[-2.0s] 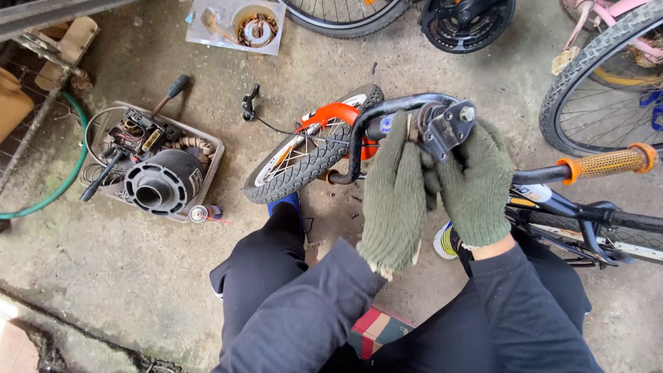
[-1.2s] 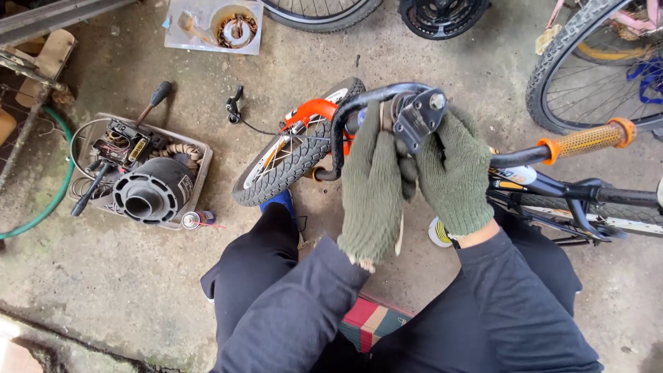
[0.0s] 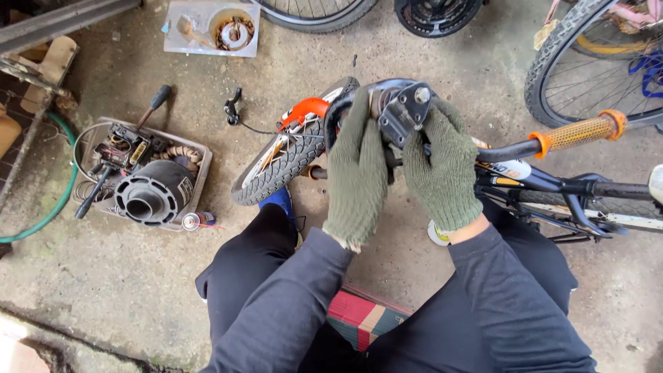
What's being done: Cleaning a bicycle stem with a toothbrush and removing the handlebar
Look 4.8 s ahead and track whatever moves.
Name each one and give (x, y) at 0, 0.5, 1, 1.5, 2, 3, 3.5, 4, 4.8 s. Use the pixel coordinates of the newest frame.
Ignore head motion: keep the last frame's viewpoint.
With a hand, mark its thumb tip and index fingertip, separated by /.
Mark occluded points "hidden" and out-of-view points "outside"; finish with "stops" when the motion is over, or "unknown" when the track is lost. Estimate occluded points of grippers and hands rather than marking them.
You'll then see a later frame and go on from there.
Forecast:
white and green toothbrush: hidden hidden hidden hidden hidden hidden (373, 228) (394, 164) (434, 138)
small black and orange bicycle with stem: (416, 143) (418, 142) (418, 143) (417, 143) (418, 143) (418, 141) (416, 145) (418, 142) (435, 135)
black handlebar with orange grip: (427, 97) (431, 96) (434, 96) (435, 96) (438, 98) (440, 99) (439, 103) (445, 109) (455, 115)
left hand: (373, 128)/(364, 91) (378, 136)/(367, 99) (357, 129)/(349, 92) (361, 123)/(365, 78) (364, 134)/(363, 92) (370, 148)/(369, 101) (373, 136)/(367, 103) (391, 141)/(366, 103) (403, 146)/(412, 72)
right hand: (407, 128)/(416, 96) (410, 132)/(411, 106) (413, 134)/(415, 104) (408, 137)/(415, 105) (410, 132)/(413, 103) (410, 128)/(419, 96) (409, 131)/(413, 102) (398, 176)/(427, 124) (433, 143)/(435, 134)

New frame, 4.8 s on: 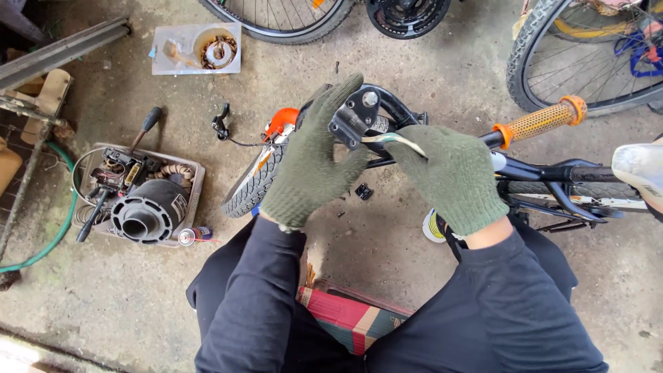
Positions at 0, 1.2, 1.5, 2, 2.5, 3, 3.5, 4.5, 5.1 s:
white and green toothbrush: (392, 138) (411, 124) (386, 126) (395, 129) (400, 137) (407, 134) (410, 132) (394, 144) (385, 144)
small black and orange bicycle with stem: (385, 135) (391, 142) (387, 145) (387, 146) (391, 143) (392, 142) (394, 141) (399, 137) (409, 133)
left hand: (358, 148)/(355, 77) (353, 143)/(360, 98) (350, 140)/(359, 97) (350, 142)/(353, 94) (349, 140)/(347, 89) (348, 140)/(346, 91) (353, 143)/(349, 90) (355, 135)/(351, 91) (367, 130)/(362, 90)
right hand: (391, 143)/(393, 133) (420, 128)/(425, 119) (386, 132)/(392, 122) (397, 136)/(402, 127) (419, 144)/(403, 143) (425, 138)/(407, 139) (431, 137)/(414, 133) (408, 152)/(421, 161) (395, 157)/(393, 135)

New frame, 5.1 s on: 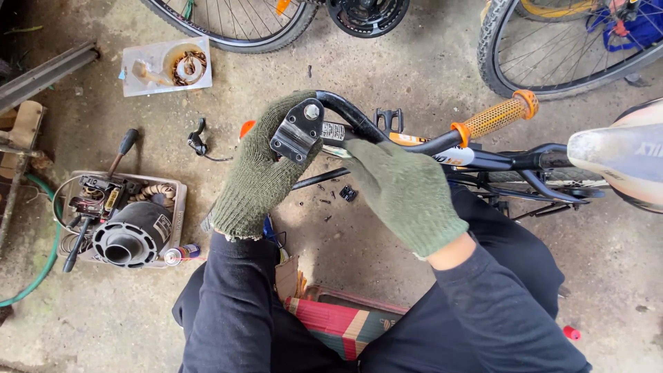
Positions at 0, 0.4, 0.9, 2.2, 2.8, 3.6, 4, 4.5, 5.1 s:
white and green toothbrush: (340, 152) (341, 154) (340, 161) (330, 168) (331, 167) (329, 169) (318, 162) (322, 165) (332, 170)
left hand: (318, 141)/(308, 100) (316, 138)/(318, 99) (276, 105)/(299, 88) (288, 94)/(303, 89) (290, 94)/(308, 90) (281, 95)/(291, 82) (289, 101)/(288, 82) (288, 99)/(299, 87) (286, 96)/(308, 93)
right hand: (352, 164)/(347, 142) (355, 168)/(354, 146) (352, 175)/(354, 164) (358, 195)/(338, 173) (354, 190)/(341, 179) (337, 194)/(342, 172) (338, 200)/(349, 179) (312, 231)/(330, 174) (362, 197)/(342, 174)

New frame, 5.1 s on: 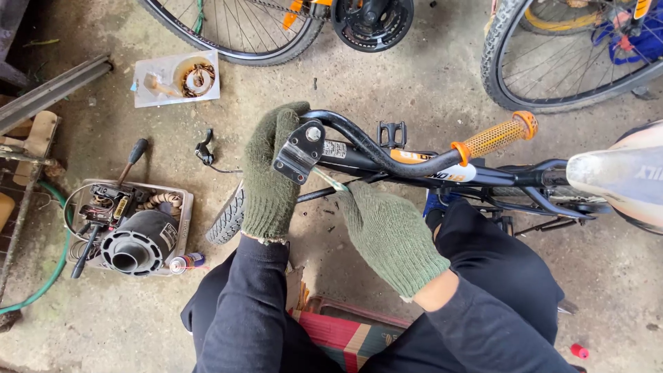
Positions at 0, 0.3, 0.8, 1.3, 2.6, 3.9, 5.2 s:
white and green toothbrush: (334, 183) (328, 175) (330, 180) (337, 178) (339, 179) (336, 160) (333, 163)
left hand: (288, 114)/(311, 110) (313, 125)/(314, 110) (252, 114)/(310, 111) (282, 120)/(301, 108) (261, 124)/(315, 114) (277, 119)/(287, 98) (315, 121)/(313, 99)
right hand: (362, 210)/(343, 188) (335, 216)/(336, 189) (355, 202)/(341, 188) (363, 200)/(343, 183) (344, 204)/(350, 189) (366, 209)/(339, 183) (347, 208)/(331, 184)

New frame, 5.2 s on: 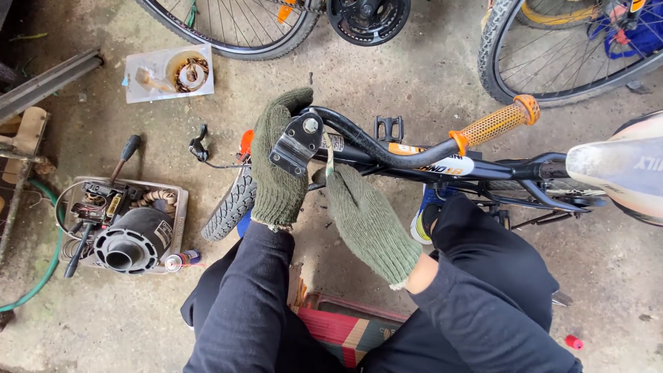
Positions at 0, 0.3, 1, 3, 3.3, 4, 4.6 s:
white and green toothbrush: (330, 160) (331, 173) (327, 182) (318, 177) (319, 160) (358, 161) (336, 160)
left hand: (311, 117)/(309, 95) (315, 120)/(309, 95) (318, 121)/(314, 95) (317, 129)/(302, 93) (309, 124)/(306, 88) (289, 99)/(300, 82) (313, 121)/(310, 94)
right hand: (345, 205)/(328, 182) (339, 214)/(330, 191) (340, 225)/(325, 200) (323, 223)/(316, 220) (327, 219)/(321, 209) (361, 184)/(359, 170) (331, 182)/(333, 133)

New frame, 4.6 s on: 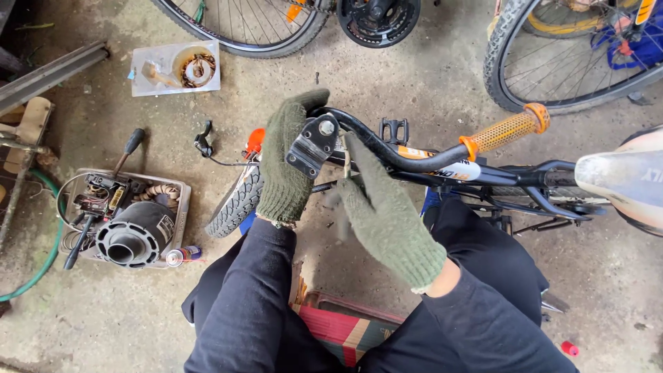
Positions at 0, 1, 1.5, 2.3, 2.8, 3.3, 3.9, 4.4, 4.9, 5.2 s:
white and green toothbrush: (346, 161) (337, 156) (335, 175) (336, 177) (334, 186) (334, 179) (329, 171) (334, 184) (331, 193) (323, 194)
right hand: (341, 182)/(344, 134) (331, 188)/(339, 139) (333, 198)/(327, 175) (333, 200)/(337, 166) (342, 223)/(329, 198) (334, 211)/(327, 184) (326, 200)/(324, 175) (336, 216)/(329, 193) (333, 227)/(327, 211) (330, 220)/(327, 200)

